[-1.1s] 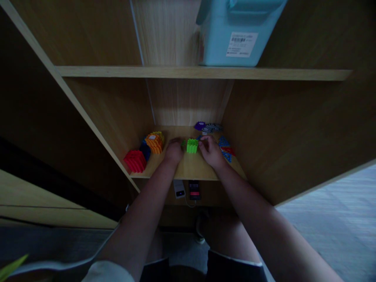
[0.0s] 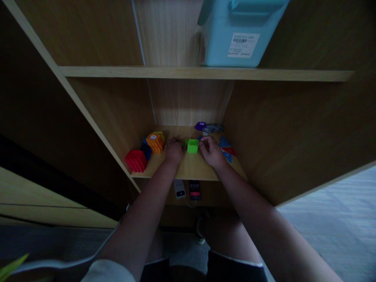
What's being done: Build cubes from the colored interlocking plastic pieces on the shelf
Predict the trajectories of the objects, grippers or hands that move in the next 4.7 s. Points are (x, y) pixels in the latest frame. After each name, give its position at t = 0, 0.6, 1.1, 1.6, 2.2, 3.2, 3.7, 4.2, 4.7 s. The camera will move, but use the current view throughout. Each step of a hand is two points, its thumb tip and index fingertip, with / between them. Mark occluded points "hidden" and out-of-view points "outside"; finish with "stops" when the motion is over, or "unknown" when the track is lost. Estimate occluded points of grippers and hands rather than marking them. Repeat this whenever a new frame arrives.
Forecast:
green square interlocking tile: (183, 145) (184, 144) (182, 142) (182, 140) (181, 139) (179, 135) (196, 142) (204, 138) (203, 139)
left hand: (185, 147)/(184, 144) (185, 147)/(181, 143) (184, 146)/(179, 142) (179, 142)/(178, 141) (179, 140)/(178, 139) (175, 136)/(176, 136) (192, 143)/(194, 140) (194, 142)/(193, 138) (199, 147)/(197, 137)
right hand: (200, 142)/(201, 142) (201, 142)/(200, 143) (200, 143)/(200, 144) (201, 142)/(200, 144) (201, 142)/(201, 143) (200, 142)/(201, 143) (199, 146)/(197, 140) (206, 143)/(206, 134) (205, 143)/(211, 140)

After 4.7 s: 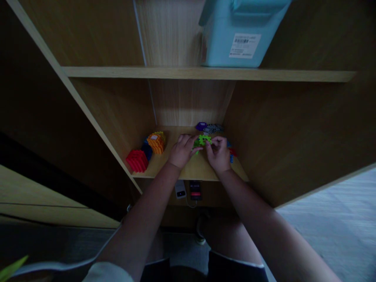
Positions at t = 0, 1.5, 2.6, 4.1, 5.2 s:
green square interlocking tile: (204, 139) (200, 137) (200, 137) (195, 141) (195, 141)
left hand: (200, 148)/(198, 137) (197, 143)/(194, 137) (195, 141)/(192, 135) (186, 141)/(188, 143) (182, 142)/(185, 142)
right hand: (207, 143)/(212, 140) (201, 145)/(205, 133) (202, 143)/(205, 138) (198, 146)/(200, 144) (205, 143)/(202, 145)

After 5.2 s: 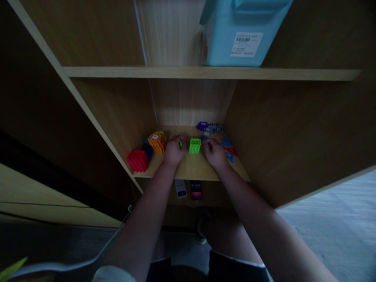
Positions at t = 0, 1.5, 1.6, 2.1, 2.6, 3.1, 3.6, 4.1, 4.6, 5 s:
green square interlocking tile: (181, 144) (183, 147) (183, 147) (181, 146) (187, 153) (197, 146) (197, 145) (196, 141) stops
green square interlocking tile: hidden hidden hidden hidden hidden (185, 152) (190, 153) (186, 147) (186, 146) (179, 143)
left hand: (183, 142)/(186, 141) (188, 147)/(189, 146) (188, 147)/(189, 147) (185, 142)/(188, 143) (184, 136)/(188, 143) (194, 146)/(194, 146) (196, 152)/(195, 155) (195, 147)/(193, 149) (195, 145)/(193, 149) (184, 141)/(187, 140)
right hand: (205, 143)/(203, 145) (202, 146)/(201, 147) (203, 146)/(201, 147) (204, 145)/(202, 145) (190, 157)/(188, 156) (199, 149)/(198, 147) (200, 148)/(200, 144) (197, 151)/(196, 141) (198, 149)/(200, 144) (200, 145)/(206, 138)

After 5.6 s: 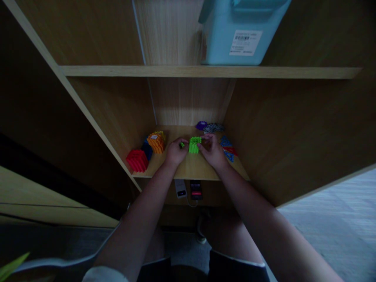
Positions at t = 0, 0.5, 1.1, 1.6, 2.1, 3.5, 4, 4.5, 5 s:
green square interlocking tile: (182, 145) (182, 145) (182, 145) (182, 143) (193, 150) (198, 137) (197, 139) stops
left hand: (187, 145)/(189, 144) (187, 145)/(189, 144) (187, 145)/(189, 145) (191, 141)/(185, 137) (206, 159)/(195, 140) (183, 138)/(187, 142) (185, 144)/(188, 141) (186, 144)/(189, 144) (187, 145)/(189, 144)
right hand: (197, 144)/(204, 137) (197, 145)/(203, 138) (197, 145)/(202, 138) (198, 146)/(197, 140) (196, 154)/(192, 149) (200, 144)/(206, 136) (199, 143)/(204, 137) stops

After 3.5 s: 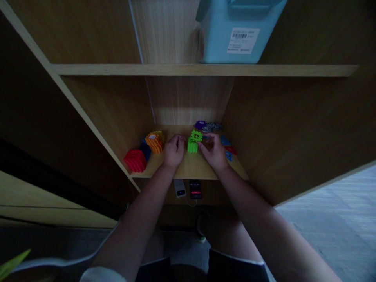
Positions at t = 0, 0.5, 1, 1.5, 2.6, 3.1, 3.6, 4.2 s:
left hand: (181, 137)/(185, 141) (183, 143)/(186, 141) (184, 144)/(187, 143) (185, 144)/(188, 144) (183, 143)/(185, 144) (185, 146)/(187, 143) stops
right hand: (199, 143)/(204, 136) (197, 143)/(202, 136) (197, 143)/(202, 136) (196, 143)/(201, 137) (208, 137)/(204, 138) (206, 139)/(203, 138) stops

